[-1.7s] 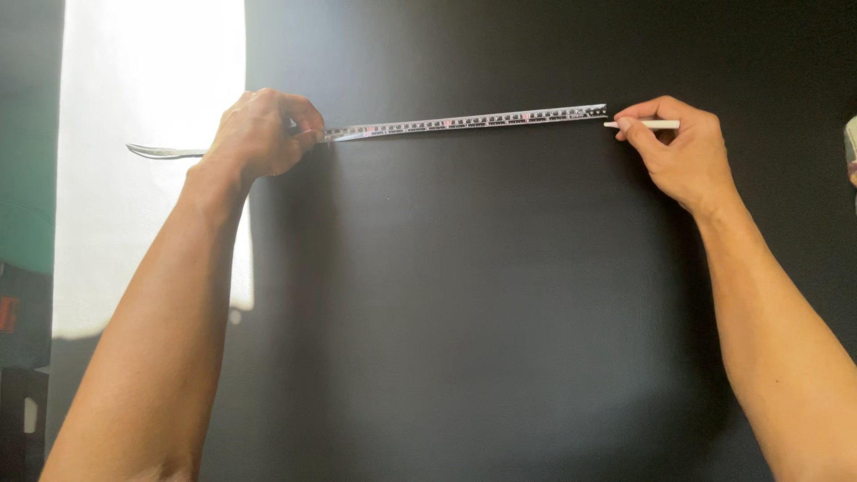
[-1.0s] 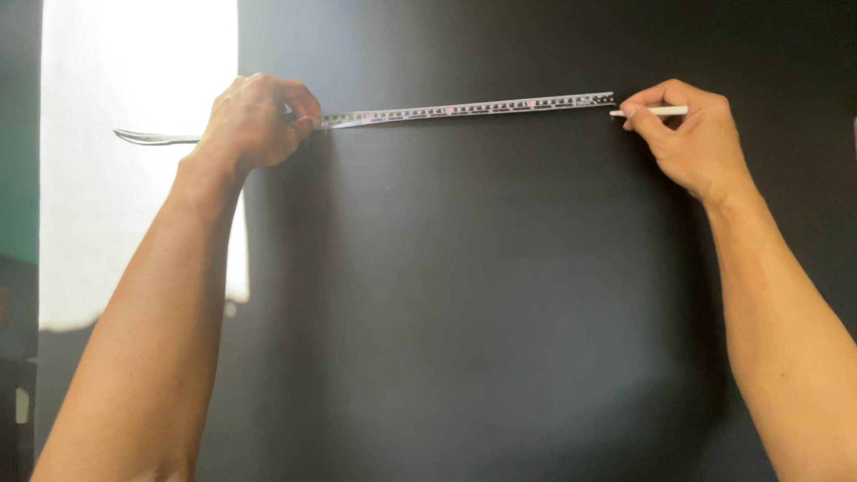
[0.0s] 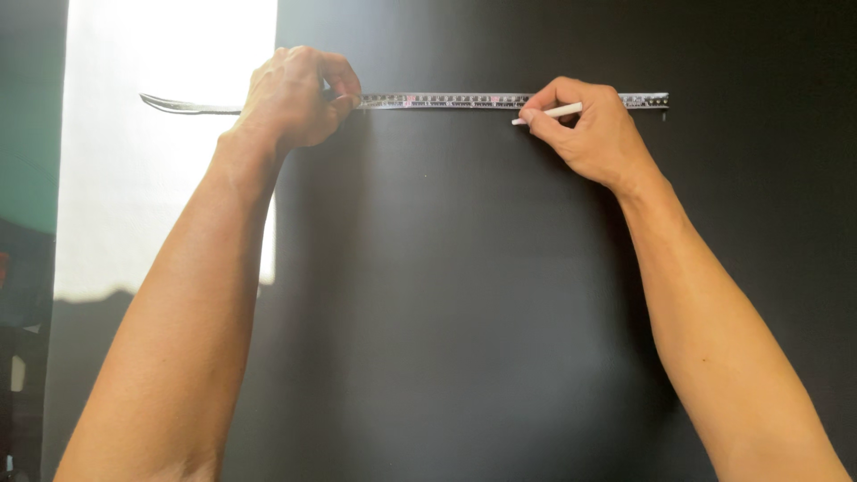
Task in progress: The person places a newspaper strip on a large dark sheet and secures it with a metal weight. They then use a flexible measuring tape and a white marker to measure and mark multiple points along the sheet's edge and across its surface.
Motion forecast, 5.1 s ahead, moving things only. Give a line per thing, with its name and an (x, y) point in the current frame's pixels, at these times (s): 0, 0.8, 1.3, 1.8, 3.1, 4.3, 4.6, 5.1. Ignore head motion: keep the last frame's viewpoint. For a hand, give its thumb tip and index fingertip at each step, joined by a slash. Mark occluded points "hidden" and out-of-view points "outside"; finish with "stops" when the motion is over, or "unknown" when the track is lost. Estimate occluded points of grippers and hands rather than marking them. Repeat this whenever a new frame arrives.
tape measure with black case and strap: (469, 100) (485, 81) (481, 353) (489, 427) (488, 383) (484, 389) stops
white marker: (549, 114) (624, 217) outside (729, 477) (549, 444) (526, 428) (526, 429) (582, 436)
left hand: (345, 104)/(351, 99) (386, 86)/(384, 81) (346, 365)/(347, 361) (342, 422)/(341, 422) (350, 378)/(353, 378) (348, 384)/(355, 382) stops
right hand: (527, 113)/(529, 118) (615, 225)/(604, 216) (752, 474)/(759, 455) (713, 469)/(713, 462) (539, 442)/(533, 420) (518, 426)/(512, 410) (519, 425)/(513, 411) (575, 433)/(568, 420)

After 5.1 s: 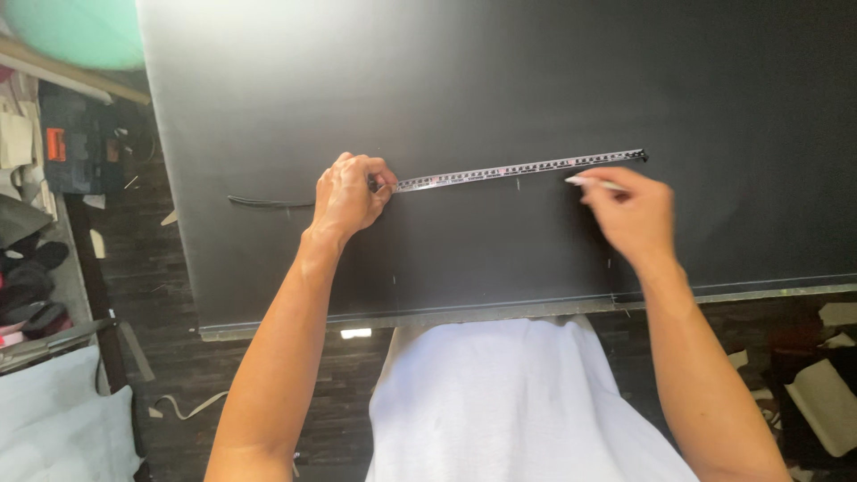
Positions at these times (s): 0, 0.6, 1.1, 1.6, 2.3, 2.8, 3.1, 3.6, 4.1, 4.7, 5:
tape measure with black case and strap: (502, 171) (500, 167) (496, 169) (497, 155) (835, 177) outside outside outside outside outside outside
white marker: (596, 183) (665, 172) (659, 173) (668, 172) outside outside outside outside outside stops
left hand: (386, 188)/(391, 182) (384, 190)/(388, 183) (379, 186)/(385, 182) (389, 169)/(391, 165) (699, 130)/(703, 120) (814, 18)/(829, 9) outside outside outside outside outside
right hand: (589, 182)/(583, 174) (660, 172)/(655, 162) (650, 168)/(645, 160) (665, 168)/(659, 155) outside outside outside outside outside outside outside

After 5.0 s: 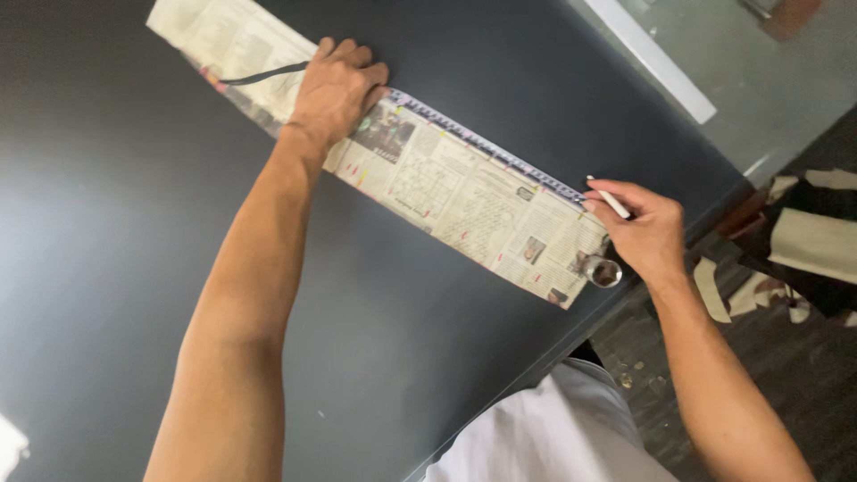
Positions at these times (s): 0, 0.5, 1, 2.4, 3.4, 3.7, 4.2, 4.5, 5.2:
tape measure with black case and strap: (477, 139) (473, 147) (494, 155) (524, 185) (529, 183) (533, 179) (531, 170) (487, 223) (410, 191)
white marker: (609, 198) (602, 202) (626, 200) (675, 241) (675, 239) (676, 243) (652, 236) (669, 271) (646, 270)
left hand: (388, 93)/(379, 85) (380, 98)/(373, 88) (396, 106)/(386, 100) (426, 146)/(419, 135) (433, 147)/(427, 135) (441, 141)/(433, 132) (430, 146)/(422, 139) (387, 197)/(382, 186) (315, 157)/(311, 147)
right hand: (590, 203)/(592, 180) (584, 207)/(585, 187) (603, 207)/(604, 187) (653, 238)/(656, 226) (657, 239)/(658, 226) (657, 243)/(659, 228) (638, 244)/(641, 228) (657, 269)/(656, 257) (634, 270)/(631, 261)

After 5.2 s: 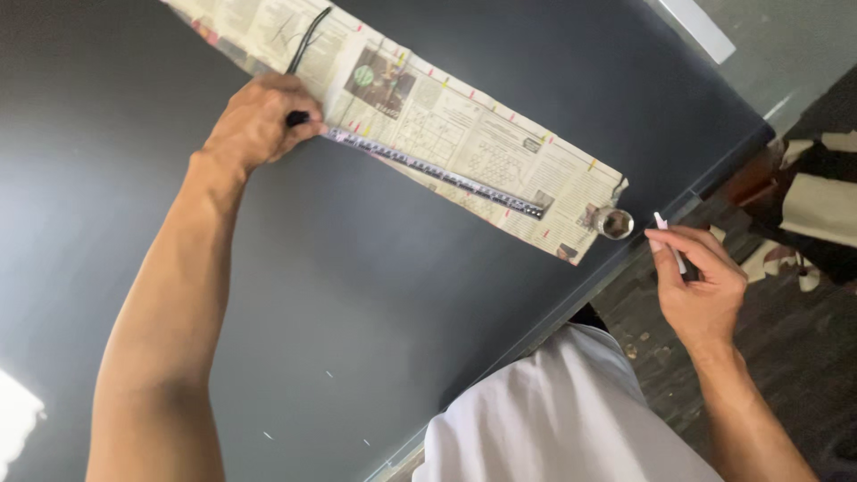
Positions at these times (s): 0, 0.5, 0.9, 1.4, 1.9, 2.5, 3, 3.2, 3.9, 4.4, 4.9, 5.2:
tape measure with black case and strap: (418, 165) (437, 151) (437, 157) (432, 159) (430, 157) (428, 163) (443, 173) (499, 178) (522, 182) (516, 180) stops
white marker: (669, 242) (556, 179) (546, 195) (543, 198) (541, 190) (540, 196) (567, 224) (631, 234) (649, 231) stops
left hand: (320, 131)/(315, 121) (344, 109)/(335, 102) (346, 111)/(342, 100) (346, 118)/(338, 110) (341, 117)/(337, 106) (341, 128)/(336, 116) (355, 136)/(352, 123) (407, 139)/(405, 126) (433, 144)/(429, 132) (430, 144)/(428, 129) stops
right hand: (656, 243)/(653, 233) (549, 200)/(542, 178) (540, 207)/(530, 193) (535, 215)/(525, 198) (538, 213)/(528, 198) (535, 218)/(528, 206) (561, 241)/(560, 226) (621, 246)/(618, 228) (635, 245)/(635, 227) (635, 243)/(632, 230) (632, 239)/(630, 225) (635, 238)/(633, 224)

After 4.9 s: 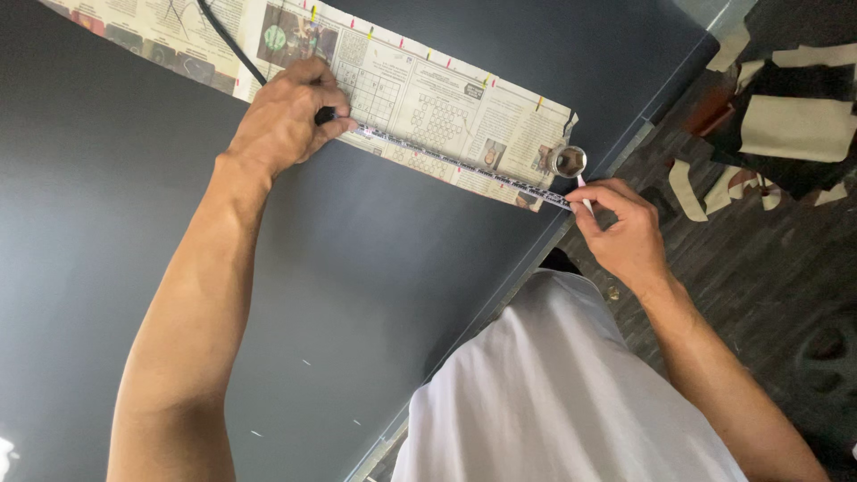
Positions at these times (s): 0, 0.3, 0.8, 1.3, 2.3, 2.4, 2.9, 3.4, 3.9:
tape measure with black case and strap: (447, 158) (446, 158) (448, 162) (452, 248) (277, 476) (273, 476) (271, 469) stops
white marker: (585, 195) (586, 195) (589, 195) (526, 203) (269, 399) (269, 396) (234, 428) (222, 448) (229, 438)
left hand: (348, 130)/(342, 116) (347, 130)/(341, 116) (349, 133)/(343, 121) (409, 274)/(405, 266) outside outside outside outside outside
right hand: (573, 208)/(569, 194) (576, 206)/(572, 192) (579, 208)/(574, 196) (518, 215)/(511, 201) (258, 414)/(270, 406) (259, 410)/(270, 402) (232, 442)/(240, 433) (222, 462)/(227, 450) (236, 449)/(237, 441)

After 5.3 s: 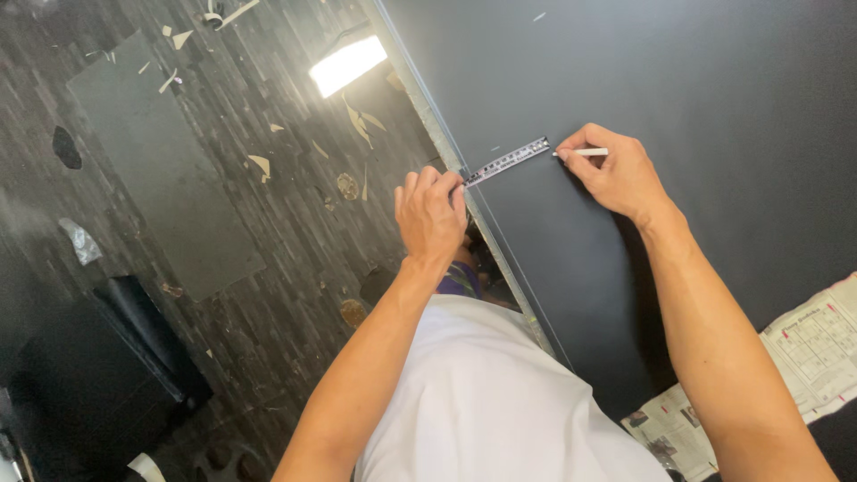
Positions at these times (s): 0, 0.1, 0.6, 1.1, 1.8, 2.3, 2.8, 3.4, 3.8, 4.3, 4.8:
tape measure with black case and strap: (503, 163) (503, 167) (506, 166) (401, 152) outside outside outside outside outside outside outside
white marker: (581, 153) (579, 151) (583, 147) (589, 160) outside outside outside outside outside outside hidden
left hand: (462, 189)/(459, 185) (462, 189)/(460, 184) (466, 191)/(464, 188) (367, 180)/(364, 176) (226, 38)/(221, 40) (215, 34)/(208, 36) (218, 37)/(211, 39) (218, 36)/(212, 36) (209, 32)/(204, 30) (211, 27)/(205, 17) (199, 38)/(192, 36)
right hand: (562, 153)/(561, 153) (560, 152)/(562, 152) (564, 150)/(566, 151) (567, 156)/(564, 159) outside outside outside outside outside outside outside

